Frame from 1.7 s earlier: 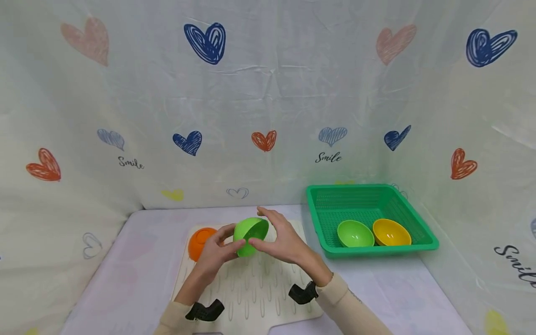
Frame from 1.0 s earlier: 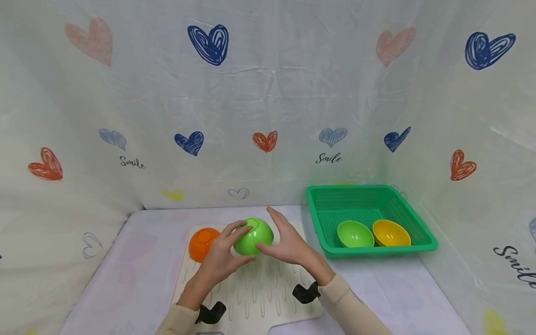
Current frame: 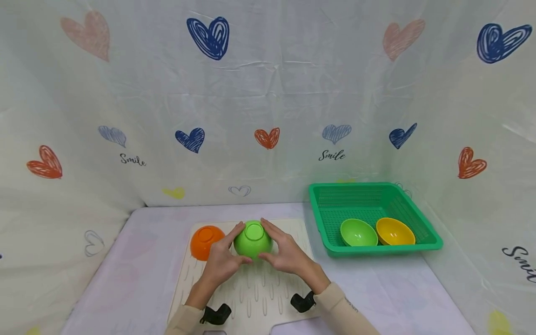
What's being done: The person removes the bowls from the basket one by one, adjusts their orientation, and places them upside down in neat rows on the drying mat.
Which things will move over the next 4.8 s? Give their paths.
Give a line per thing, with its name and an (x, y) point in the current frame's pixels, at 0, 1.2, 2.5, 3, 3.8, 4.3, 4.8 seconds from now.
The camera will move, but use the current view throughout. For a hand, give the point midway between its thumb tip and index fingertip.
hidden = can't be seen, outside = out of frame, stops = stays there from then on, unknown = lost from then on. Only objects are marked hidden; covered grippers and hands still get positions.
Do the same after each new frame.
left hand: (244, 245) (241, 243) (242, 245) (242, 245) (189, 228) (172, 242) (177, 252)

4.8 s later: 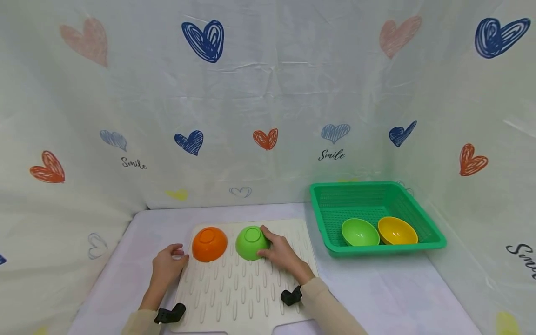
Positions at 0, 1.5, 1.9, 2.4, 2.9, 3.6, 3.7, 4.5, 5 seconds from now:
green plastic bowl: (360, 234) (360, 234) (360, 234) (360, 234) (357, 232) (342, 223) (343, 220) (333, 213) (314, 222)
right hand: (256, 241) (317, 179) (343, 191) (346, 214) (348, 224) (349, 213) (350, 211) (344, 205) (324, 213)

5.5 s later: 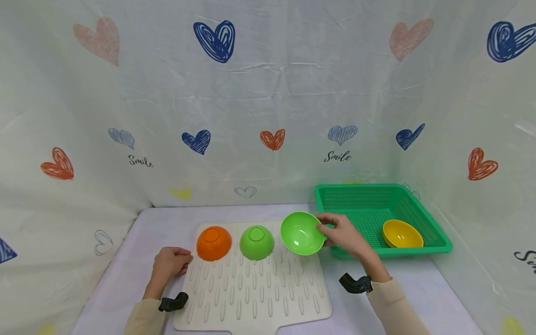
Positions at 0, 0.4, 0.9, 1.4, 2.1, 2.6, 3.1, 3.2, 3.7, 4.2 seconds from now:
green plastic bowl: (303, 234) (290, 245) (283, 253) (284, 256) (283, 262) stops
left hand: (185, 261) (185, 261) (184, 263) (184, 263) (184, 263) (184, 263) (181, 250) (186, 245) (260, 260) (265, 263)
right hand: (311, 225) (299, 236) (292, 245) (293, 247) (291, 250) (292, 249) (292, 248) (292, 247) stops

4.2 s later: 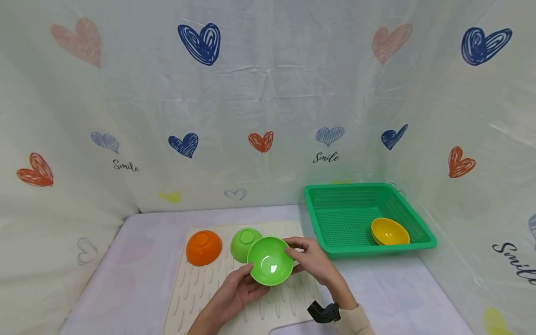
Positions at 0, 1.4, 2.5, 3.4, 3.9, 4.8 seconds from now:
green plastic bowl: (271, 261) (267, 257) (274, 258) (284, 246) (284, 243) (288, 241)
left hand: (256, 265) (259, 263) (266, 266) (271, 252) (274, 248) (277, 245)
right hand: (278, 249) (286, 236) (277, 257) (290, 251) (291, 246) (294, 244)

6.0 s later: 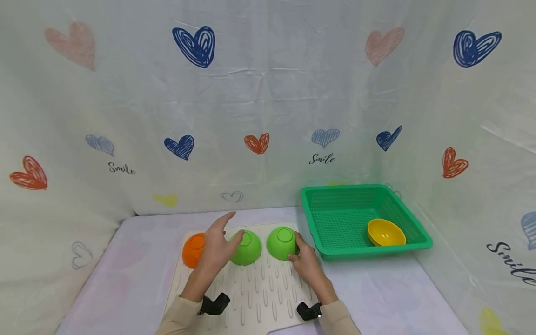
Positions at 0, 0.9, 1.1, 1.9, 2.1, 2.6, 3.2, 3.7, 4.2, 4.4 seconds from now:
left hand: (235, 224) (166, 242) (167, 251) (170, 264) stops
right hand: (290, 246) (291, 246) (290, 246) (283, 249) (273, 249) (309, 190) (351, 172) (369, 186) (370, 203) (372, 211)

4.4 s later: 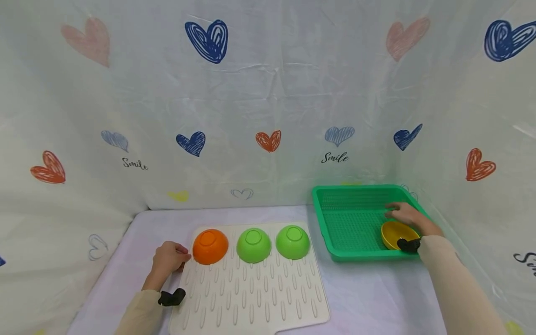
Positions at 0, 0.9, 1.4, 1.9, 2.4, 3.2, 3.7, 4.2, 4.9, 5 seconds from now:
yellow plastic bowl: (399, 235) (381, 236) (367, 225) (353, 219) (337, 219) (318, 217) (295, 225) (269, 241) (254, 255) (253, 257)
left hand: (182, 260) (182, 261) (182, 259) (182, 259) (183, 258) (182, 259) (182, 260) (179, 254) (227, 251) (235, 255)
right hand: (386, 213) (387, 229) (380, 218) (364, 211) (350, 211) (330, 207) (309, 214) (281, 229) (269, 244) (268, 245)

